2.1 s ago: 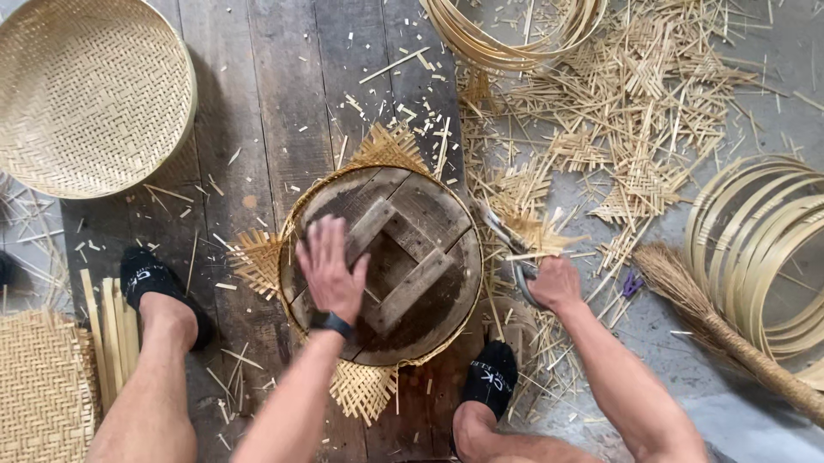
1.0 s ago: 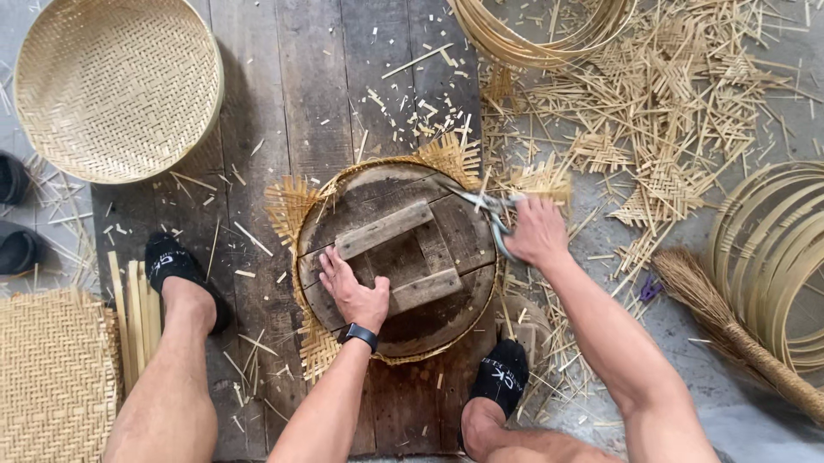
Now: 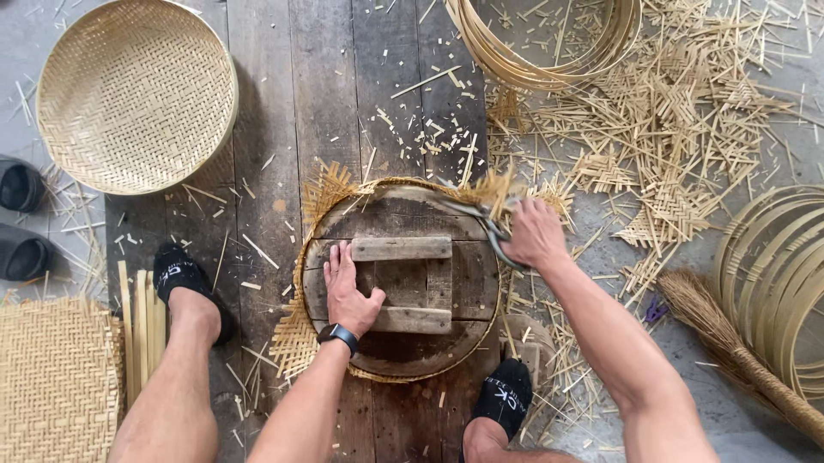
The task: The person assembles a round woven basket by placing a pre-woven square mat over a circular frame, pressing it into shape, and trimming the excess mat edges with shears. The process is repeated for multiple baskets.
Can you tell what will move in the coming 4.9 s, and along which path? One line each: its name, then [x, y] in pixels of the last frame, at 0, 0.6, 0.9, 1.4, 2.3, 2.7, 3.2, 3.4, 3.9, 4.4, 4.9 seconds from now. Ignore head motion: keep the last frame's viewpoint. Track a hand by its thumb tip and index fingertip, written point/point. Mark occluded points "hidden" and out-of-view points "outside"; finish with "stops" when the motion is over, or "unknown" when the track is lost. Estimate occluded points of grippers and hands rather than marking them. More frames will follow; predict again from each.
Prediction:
metal shears: [488, 220] [493, 232] [491, 217] [506, 240] [508, 252] [498, 247] [502, 245] [535, 282] [501, 264] [524, 313] [528, 311]
left hand: [376, 290]/[344, 243] [375, 285]/[365, 227] [373, 280]/[349, 232] [377, 300]/[315, 274] [369, 293]/[332, 247] [373, 286]/[337, 239] [369, 273]/[350, 221] [376, 274]/[316, 256] [383, 306]/[315, 313] [375, 300]/[314, 278] [377, 298]/[315, 277]
right hand: [508, 236]/[520, 212] [510, 249]/[527, 247] [507, 235]/[518, 216] [522, 251]/[528, 245] [507, 258]/[526, 259] [501, 250]/[519, 234] [510, 254]/[518, 240] [530, 294]/[549, 280] [512, 276]/[527, 255] [531, 296]/[539, 283] [521, 254]/[533, 249]

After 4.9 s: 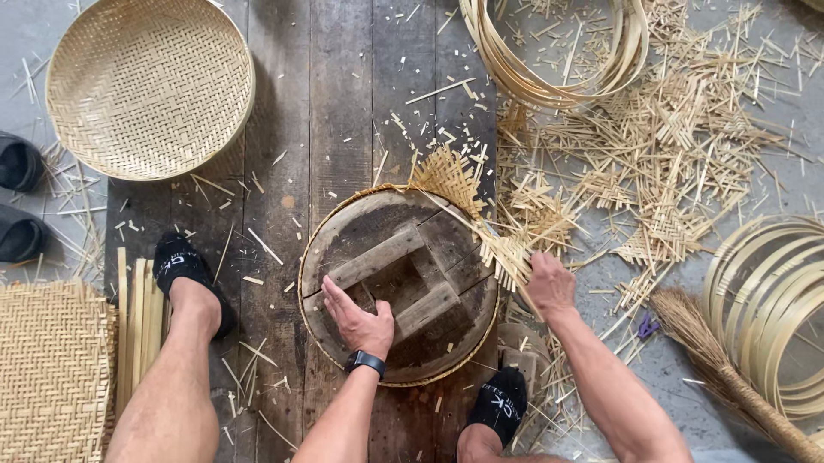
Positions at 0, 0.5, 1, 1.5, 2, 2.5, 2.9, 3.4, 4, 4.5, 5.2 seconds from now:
round wooden mold with handles: [399, 286] [397, 285] [397, 284] [399, 289] [399, 287] [401, 285] [400, 278] [399, 279] [410, 289] [421, 294] [410, 283]
round woven bamboo basket: [399, 287] [399, 286] [401, 285] [402, 290] [402, 291] [402, 292] [404, 290] [402, 290] [401, 297] [395, 302] [393, 306]
metal shears: [524, 322] [528, 321] [528, 300] [512, 265] [497, 232] [482, 214] [467, 206] [465, 202] [575, 324] [641, 224] [578, 251]
pile of woven bamboo offcuts: [657, 148] [657, 148] [657, 148] [657, 148] [657, 148] [657, 148] [657, 148] [657, 148] [657, 148] [731, 166] [698, 159]
left hand: [379, 301]/[319, 277] [377, 294]/[332, 249] [379, 293]/[334, 249] [377, 290]/[350, 233] [377, 288]/[353, 232] [377, 290]/[351, 234] [377, 291]/[352, 235] [376, 290]/[351, 235] [376, 295]/[350, 241] [361, 284]/[340, 244] [441, 212]/[430, 209]
right hand: [520, 266]/[532, 262] [544, 295]/[542, 290] [536, 275]/[541, 260] [546, 285]/[544, 270] [525, 251]/[534, 242] [511, 230]/[518, 220] [499, 211]/[506, 205] [483, 206]/[488, 202] [548, 325]/[564, 323] [604, 228]/[626, 242] [483, 300]/[484, 299]

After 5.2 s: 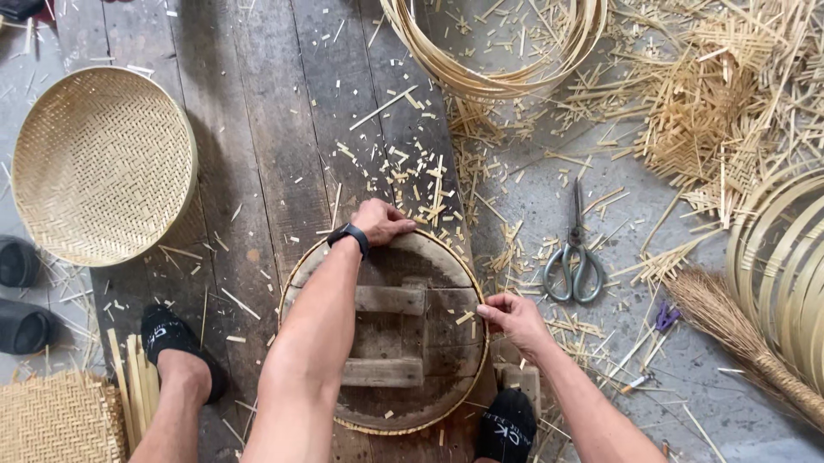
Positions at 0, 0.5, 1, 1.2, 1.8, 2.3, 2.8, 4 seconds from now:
round wooden mold with handles: [384, 331] [384, 331] [384, 331] [384, 331] [384, 331] [384, 331] [370, 306] [409, 336]
round woven bamboo basket: [384, 332] [392, 316] [394, 315] [391, 315] [393, 285] [389, 290] [393, 287] [367, 340]
left hand: [416, 225]/[406, 223] [380, 205]/[365, 216] [344, 212]/[335, 214] [305, 279]/[304, 281] [332, 340]/[325, 338] [385, 384]/[378, 382] [343, 353]/[331, 351] [269, 298]/[294, 297]
right hand: [480, 309]/[482, 305] [483, 306]/[486, 304] [488, 306]/[487, 307] [486, 316]/[488, 318] [488, 295]/[490, 285] [485, 322]/[488, 319] [371, 368]/[370, 320] [440, 382]/[448, 335]

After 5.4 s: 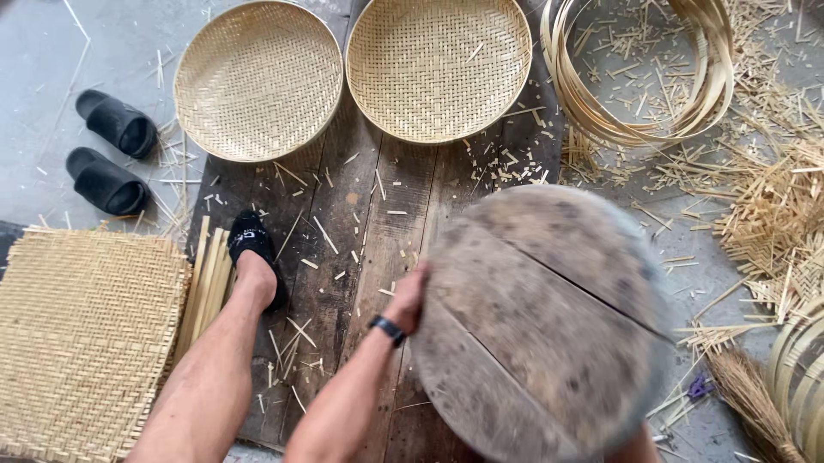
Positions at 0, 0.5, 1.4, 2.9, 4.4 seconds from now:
round wooden mold with handles: [541, 324] [451, 295] [446, 278] stops
square twill-weave bamboo mat: [80, 345] [80, 345] [3, 337] outside outside
left hand: [427, 254]/[443, 269] [367, 250]/[358, 277] [124, 323]/[128, 330] outside outside
right hand: [637, 346]/[604, 326] [541, 289]/[530, 289] [502, 354]/[508, 362] [506, 342]/[508, 344] [513, 344]/[513, 345]

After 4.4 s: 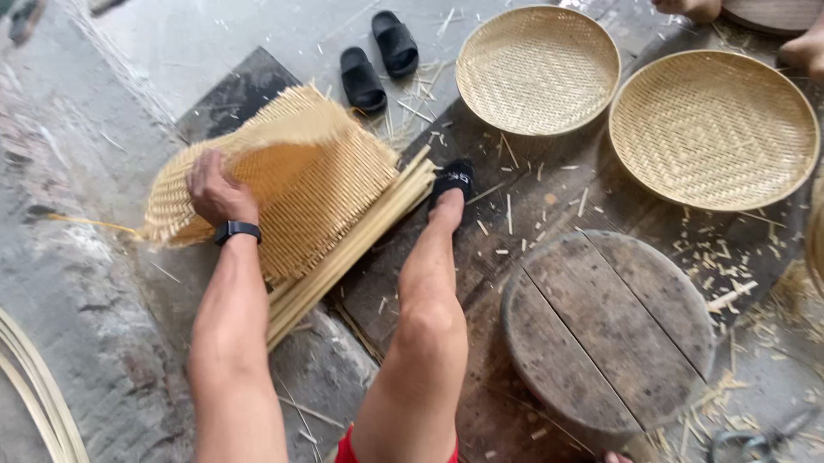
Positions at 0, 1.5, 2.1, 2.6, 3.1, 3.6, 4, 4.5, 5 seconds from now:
square open-weave bamboo mat: [309, 199] [586, 347] [592, 344] [605, 339] [611, 343] [669, 397] [599, 348] [551, 329] [558, 334]
square twill-weave bamboo mat: [238, 157] [314, 190] stops
left hand: [244, 168]/[242, 150] [516, 291]/[498, 272] [521, 289]/[514, 280] [535, 286]/[525, 276] [530, 284]/[513, 275] [609, 421]/[606, 423] [516, 290]/[507, 281] [487, 282]/[474, 259] [500, 283]/[478, 250]
right hand: [602, 429]/[595, 430] [668, 423]/[670, 421] [677, 423]/[683, 421] [697, 420]/[703, 421] [580, 380]/[613, 351] [579, 389]/[612, 356] [568, 390]/[602, 357] outside outside

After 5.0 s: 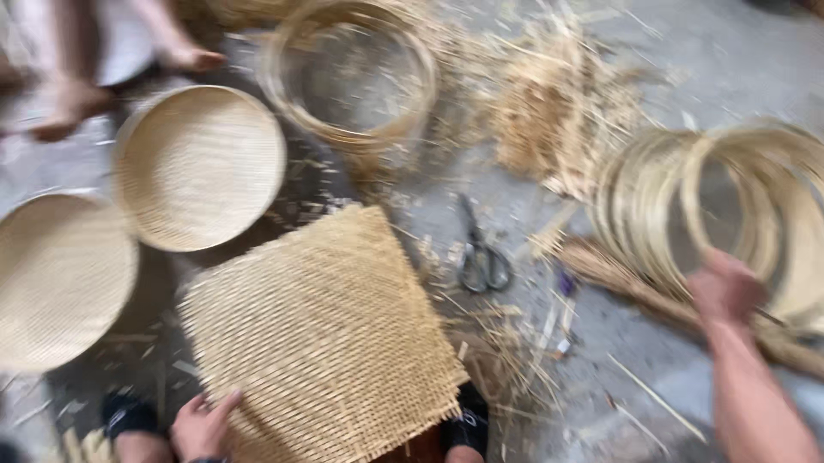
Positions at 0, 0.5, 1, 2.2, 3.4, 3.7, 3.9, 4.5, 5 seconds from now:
bamboo hoop: [766, 219] [451, 142] [241, 280] [311, 443] [179, 296] [226, 298] [240, 308] [317, 310] [323, 317]
left hand: [241, 384]/[203, 389] [160, 310]/[196, 293] [54, 377]/[96, 370] [29, 380]/[167, 401] outside/[44, 344] [54, 375]/[86, 367] [72, 378]/[93, 384] [219, 368]/[208, 361] [232, 377]/[224, 377]
right hand: [705, 263]/[699, 256] [566, 266]/[538, 262] [377, 189]/[363, 164] [137, 397]/[211, 332] [273, 395]/[264, 375] [348, 191]/[334, 210] [360, 206]/[348, 229] [407, 268]/[400, 246] [411, 285]/[412, 272]

